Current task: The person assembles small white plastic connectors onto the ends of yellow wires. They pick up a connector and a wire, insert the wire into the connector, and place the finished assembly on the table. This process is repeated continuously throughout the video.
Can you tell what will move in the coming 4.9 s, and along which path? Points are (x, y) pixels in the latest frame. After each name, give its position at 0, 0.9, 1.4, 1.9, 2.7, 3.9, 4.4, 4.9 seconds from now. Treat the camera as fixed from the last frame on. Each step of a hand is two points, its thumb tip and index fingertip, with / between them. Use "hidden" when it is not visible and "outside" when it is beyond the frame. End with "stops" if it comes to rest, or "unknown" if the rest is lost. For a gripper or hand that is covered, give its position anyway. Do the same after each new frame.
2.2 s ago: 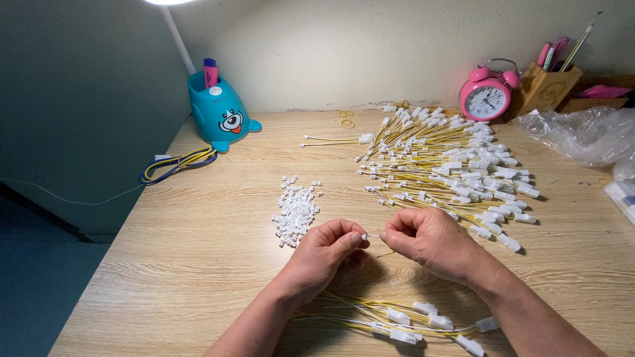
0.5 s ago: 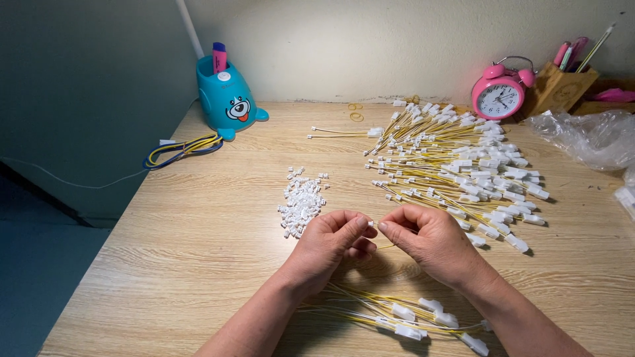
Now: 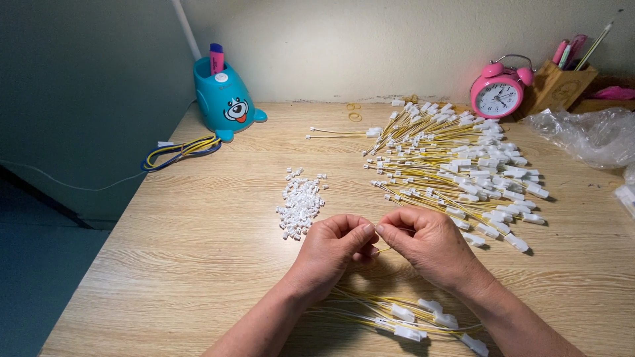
yellow wire pair with white plug: (389, 241) (387, 228) (388, 217) (392, 222) (393, 228) (395, 236) (386, 239) (428, 272)
small white connector: (368, 224) (363, 222) (365, 219) (368, 223) (372, 227) (373, 232) (373, 232) (384, 262)
left hand: (374, 227)/(374, 235) (360, 216)/(364, 226) (362, 218)/(368, 226) (364, 220)/(369, 229) (369, 224)/(374, 237) (371, 230)/(374, 235) (369, 231)/(371, 234) (382, 261)/(382, 261)
right hand: (379, 228)/(378, 236) (373, 233)/(372, 228) (380, 221)/(384, 222) (381, 224)/(387, 226) (381, 225)/(388, 230) (379, 241)/(383, 238) (384, 244)/(382, 240) (460, 281)/(459, 271)

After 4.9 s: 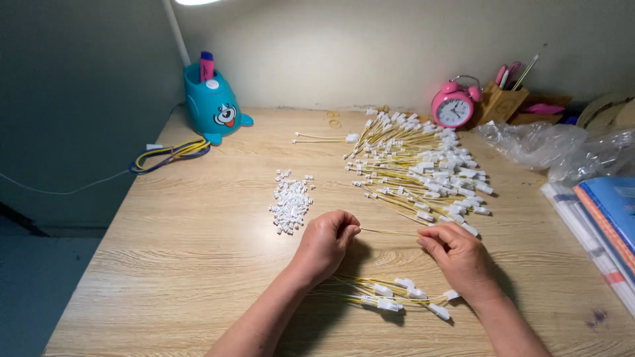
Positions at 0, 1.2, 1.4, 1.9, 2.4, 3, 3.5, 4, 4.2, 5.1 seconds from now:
yellow wire pair with white plug: (397, 233) hidden hidden (410, 173) (414, 173) (414, 173) (414, 173) hidden hidden hidden
small white connector: (359, 228) hidden hidden (369, 163) (379, 168) (379, 168) (379, 168) hidden hidden hidden
yellow wire pair with white plug: (409, 301) (409, 301) (409, 301) (409, 301) (420, 225) (486, 189) (436, 161) (428, 163) (419, 165) (397, 165)
left hand: (357, 227)/(357, 228) (325, 236)/(322, 223) (306, 251)/(304, 239) (304, 268)/(300, 257) (535, 350)/(518, 323) (418, 208)/(408, 193) (372, 168)/(372, 170) (370, 174)/(370, 175) (375, 174)/(377, 174) (324, 137)/(323, 127)
right hand: (422, 241)/(421, 233) (457, 328)/(460, 334) (453, 257)/(457, 261) (443, 195)/(440, 189) (434, 239)/(429, 228) (472, 206)/(467, 197) (423, 183)/(420, 180) (418, 177)/(416, 168) (401, 176)/(397, 170) (374, 176)/(374, 179)

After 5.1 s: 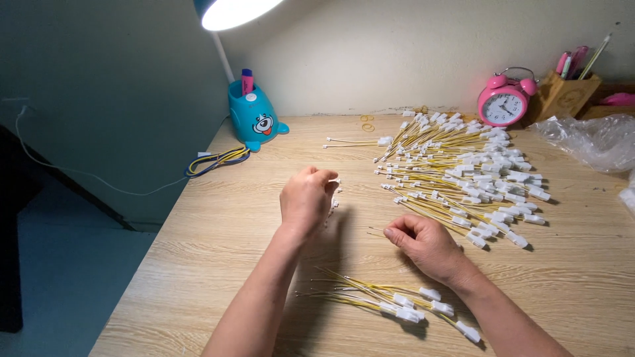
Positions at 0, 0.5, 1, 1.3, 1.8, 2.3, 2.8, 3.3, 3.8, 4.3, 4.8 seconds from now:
small white connector: hidden hidden (370, 215) (372, 219) (375, 221) (375, 222) (381, 226) (377, 223) (379, 224) stops
left hand: (336, 188)/(335, 178) (335, 183)/(334, 187) (368, 212)/(368, 209) (367, 218)/(372, 212) (370, 220)/(373, 212) (371, 220)/(374, 214) (380, 224)/(381, 220) (375, 221)/(380, 215) (375, 222)/(379, 216) (376, 224)/(379, 217) (379, 226)/(377, 214)
right hand: (387, 232)/(387, 235) (390, 233)/(389, 236) (394, 226)/(395, 228) (395, 226)/(396, 227) (394, 226)/(394, 223) (394, 228)/(393, 230) (393, 230)/(393, 232) (394, 226)/(393, 224) (393, 231)/(393, 232) stops

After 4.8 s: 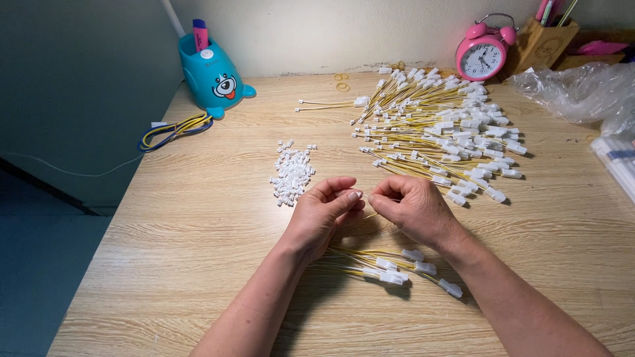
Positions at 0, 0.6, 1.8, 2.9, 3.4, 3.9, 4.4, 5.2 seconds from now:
yellow wire pair with white plug: (370, 205) (371, 205) (370, 209) (371, 199) (384, 194) (389, 198) (391, 203) (388, 204)
left hand: (355, 194)/(352, 181) (358, 196)/(354, 181) (361, 198)/(364, 196) (353, 190)/(357, 193) (352, 190)/(357, 195) (356, 194)/(362, 198) (361, 201)/(366, 203) (363, 202)/(368, 205)
right hand: (372, 200)/(373, 202) (372, 199)/(371, 197) (370, 199)/(369, 199) (368, 196)/(375, 199) (368, 193)/(377, 199) (371, 198)/(382, 204) (375, 206)/(384, 209) (378, 207)/(384, 212)

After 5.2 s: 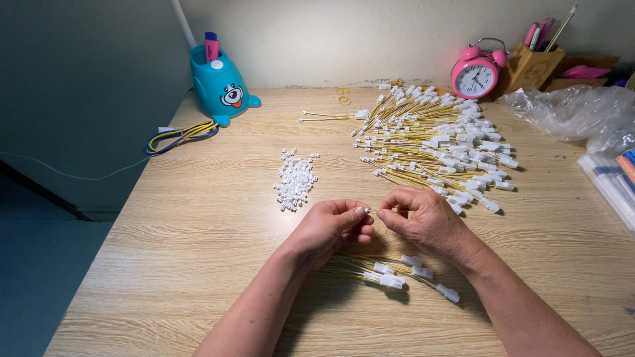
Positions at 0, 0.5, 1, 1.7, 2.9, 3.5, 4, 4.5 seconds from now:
yellow wire pair with white plug: (389, 211) (394, 213) (395, 211) (395, 214) (392, 204) (390, 204) (398, 200) (398, 200)
small white connector: (367, 210) (367, 211) (368, 211) (371, 212) (344, 200) (346, 201) (353, 192) (353, 192)
yellow wire pair with white plug: (372, 258) (372, 258) (372, 258) (372, 258) (372, 258) (372, 258) (376, 260) (392, 234)
left hand: (365, 209)/(370, 212) (365, 211)/(369, 213) (366, 211)/(371, 212) (371, 213)/(376, 214) (342, 199)/(345, 201) (343, 200)/(346, 198) (355, 204)/(353, 189) (367, 213)/(373, 216)
right hand: (380, 214)/(385, 218) (375, 214)/(383, 218) (380, 216)/(378, 208) (378, 223)/(382, 223) (416, 212)/(417, 204) (410, 214)/(408, 193) (395, 256)/(404, 251) (413, 242)/(416, 240)

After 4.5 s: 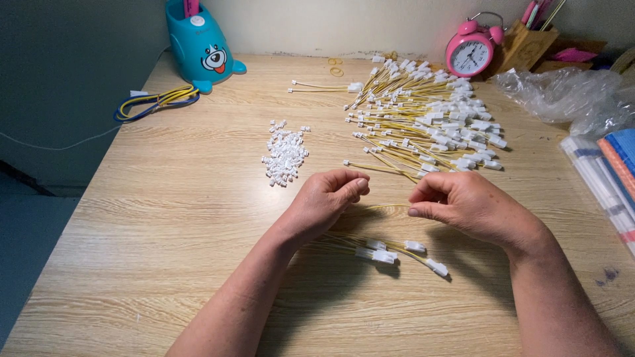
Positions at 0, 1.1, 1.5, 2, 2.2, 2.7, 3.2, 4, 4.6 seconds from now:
yellow wire pair with white plug: (389, 205) (391, 193) (364, 194) (359, 197) (357, 199) (358, 200) (359, 192) stops
left hand: (365, 183)/(370, 187) (349, 189)/(347, 194) (359, 197)/(357, 197) (326, 162)/(323, 150) (308, 156)/(306, 146) (305, 158)/(302, 156) (343, 183)/(342, 182) (349, 187)/(350, 185) (349, 188)/(352, 187)
right hand: (409, 213)/(412, 211) (410, 203)/(406, 181) (365, 194)/(361, 199) (366, 199)/(363, 203) (366, 201)/(362, 204) (368, 201)/(365, 204) (365, 197)/(362, 200) (364, 199)/(363, 204) (366, 198)/(366, 198)

